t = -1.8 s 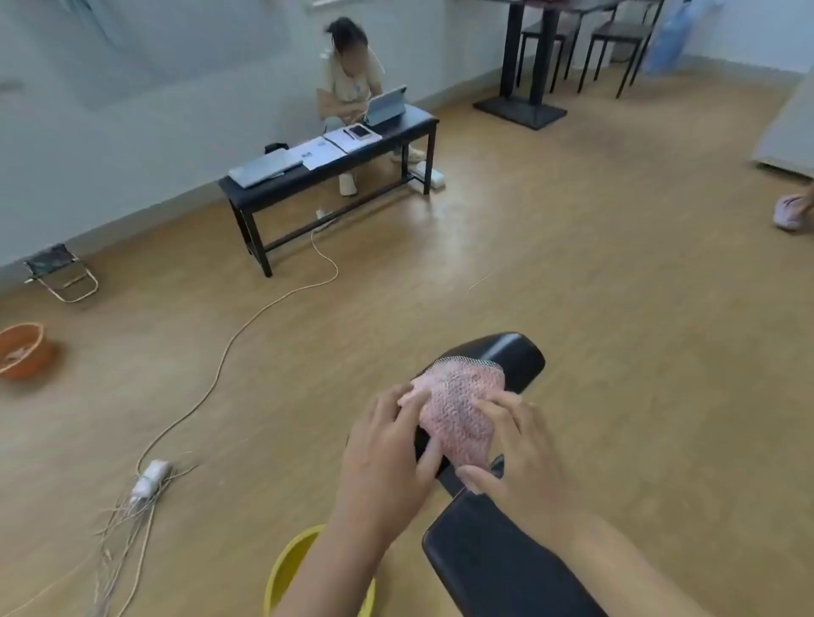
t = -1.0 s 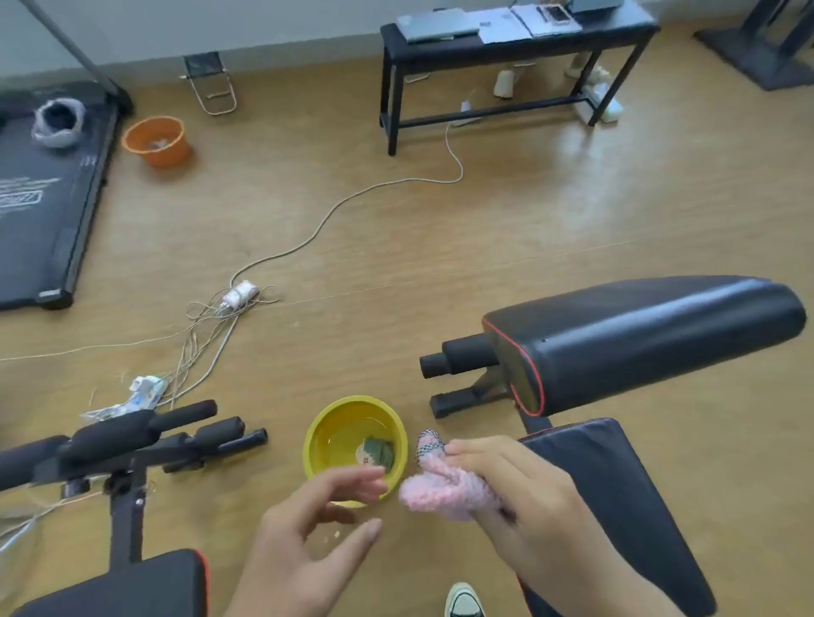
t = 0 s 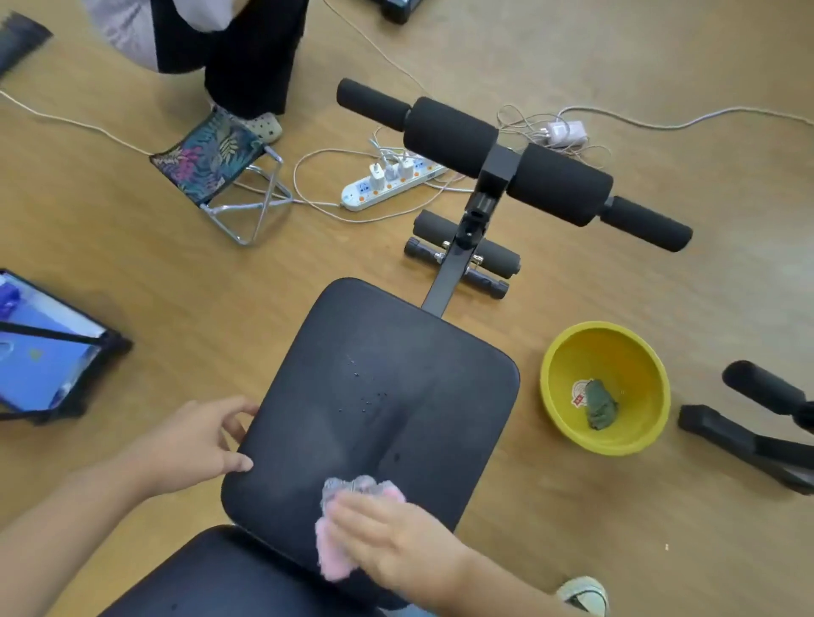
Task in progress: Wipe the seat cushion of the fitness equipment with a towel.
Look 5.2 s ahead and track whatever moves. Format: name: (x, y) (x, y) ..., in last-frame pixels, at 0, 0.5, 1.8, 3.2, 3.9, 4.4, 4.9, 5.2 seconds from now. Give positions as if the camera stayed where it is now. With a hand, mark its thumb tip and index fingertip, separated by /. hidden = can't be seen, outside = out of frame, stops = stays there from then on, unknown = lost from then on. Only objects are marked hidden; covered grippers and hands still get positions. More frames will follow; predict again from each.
pink towel: (346, 519) (300, 512) (306, 320) (465, 362) outside (348, 611) (211, 556) (232, 434)
left hand: (250, 467)/(266, 421) (249, 465)/(257, 435) (179, 481)/(250, 439) (241, 471)/(241, 453) (238, 469)/(243, 451) (240, 473)/(244, 446) (155, 471)/(176, 454) (156, 432)/(175, 413)
right hand: (379, 494)/(362, 520) (313, 515)/(308, 531) (339, 322)/(308, 325) (477, 375)/(457, 372) (417, 614)/outside (373, 594)/(367, 609) (262, 530)/(238, 552) (229, 428)/(239, 429)

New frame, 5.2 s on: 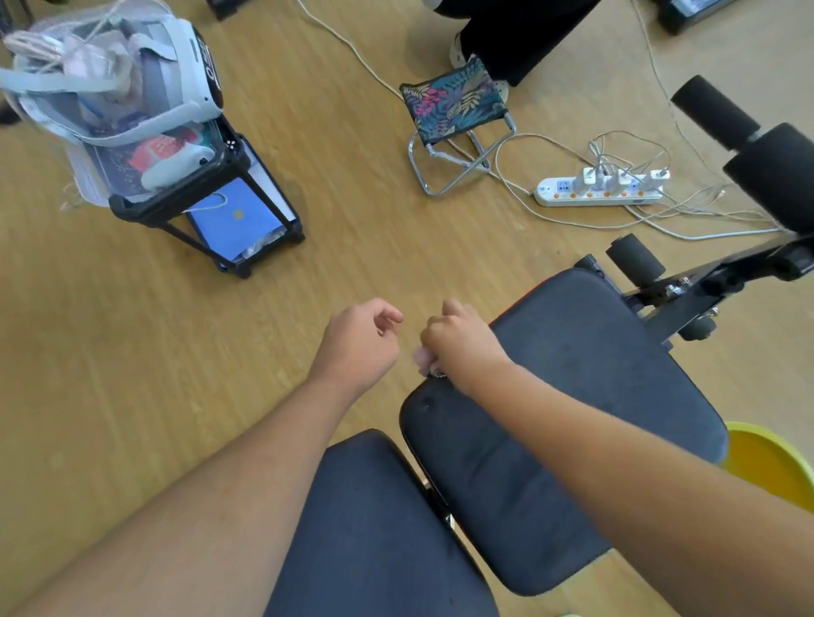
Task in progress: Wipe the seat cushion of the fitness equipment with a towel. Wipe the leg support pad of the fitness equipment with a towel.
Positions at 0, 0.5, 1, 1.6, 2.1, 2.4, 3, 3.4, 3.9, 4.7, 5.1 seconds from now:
pink towel: (425, 361) (587, 268) (670, 347) (634, 542) (498, 613) (578, 611) outside outside outside outside outside
left hand: (383, 329)/(400, 321) (466, 380)/(468, 349) (463, 384)/(467, 360) (464, 382)/(464, 357) (461, 380)/(458, 353) (473, 390)/(463, 350) outside outside outside outside outside
right hand: (425, 355)/(431, 360) (592, 270)/(601, 283) (659, 351)/(686, 386) (623, 503)/(641, 570) (480, 579)/(493, 609) (572, 606)/outside outside outside outside outside outside

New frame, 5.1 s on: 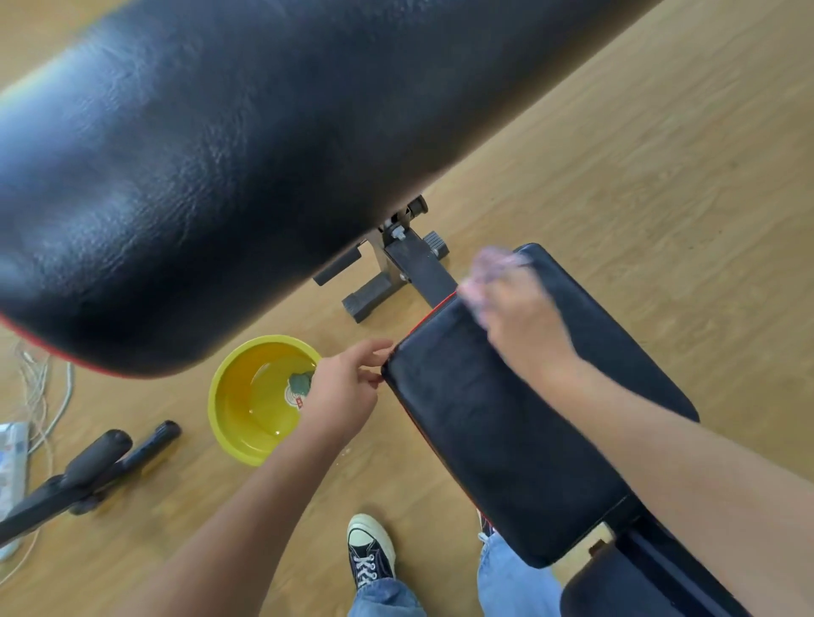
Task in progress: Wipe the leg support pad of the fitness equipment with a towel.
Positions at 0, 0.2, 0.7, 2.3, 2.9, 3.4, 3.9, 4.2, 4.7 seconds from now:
pink towel: (487, 277) (411, 353) (482, 375) (499, 523) (537, 518) (569, 517) (521, 415) (495, 359) (455, 272)
left hand: (353, 385)/(390, 343) (357, 387)/(394, 346) (411, 384)/(401, 343) (411, 389)/(399, 347) (412, 390)/(398, 346) (411, 388)/(397, 347) (371, 389)/(385, 357) (347, 393)/(339, 354) (423, 378)/(405, 344)
right hand: (490, 303)/(477, 303) (420, 374)/(410, 364) (504, 392)/(499, 399) (549, 546)/(532, 563) (603, 580)/(603, 585) (595, 571)/(584, 570) (464, 475)/(456, 484) (377, 365)/(365, 355) (483, 260)/(474, 267)

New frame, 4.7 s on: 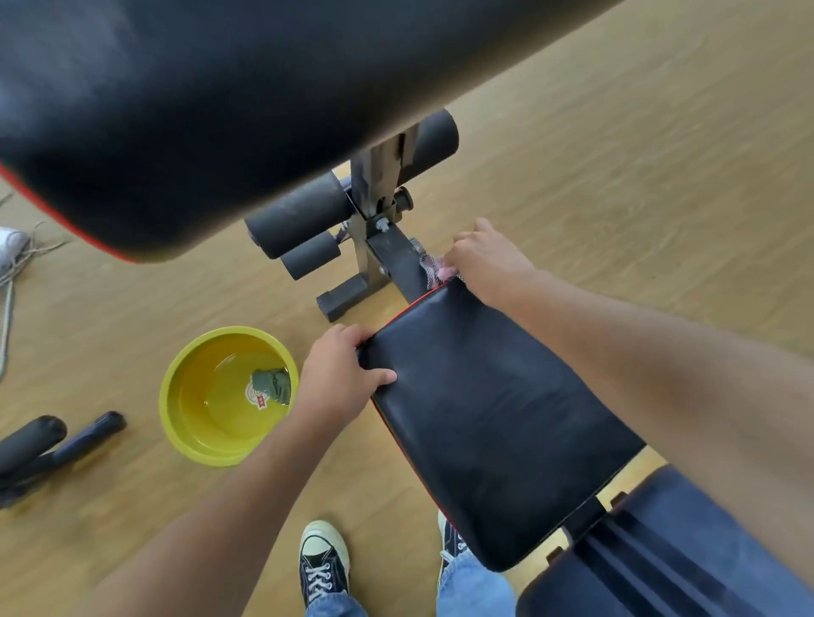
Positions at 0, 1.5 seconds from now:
pink towel: (436, 268) (655, 432)
right hand: (464, 258)/(455, 265) (664, 473)/(672, 465)

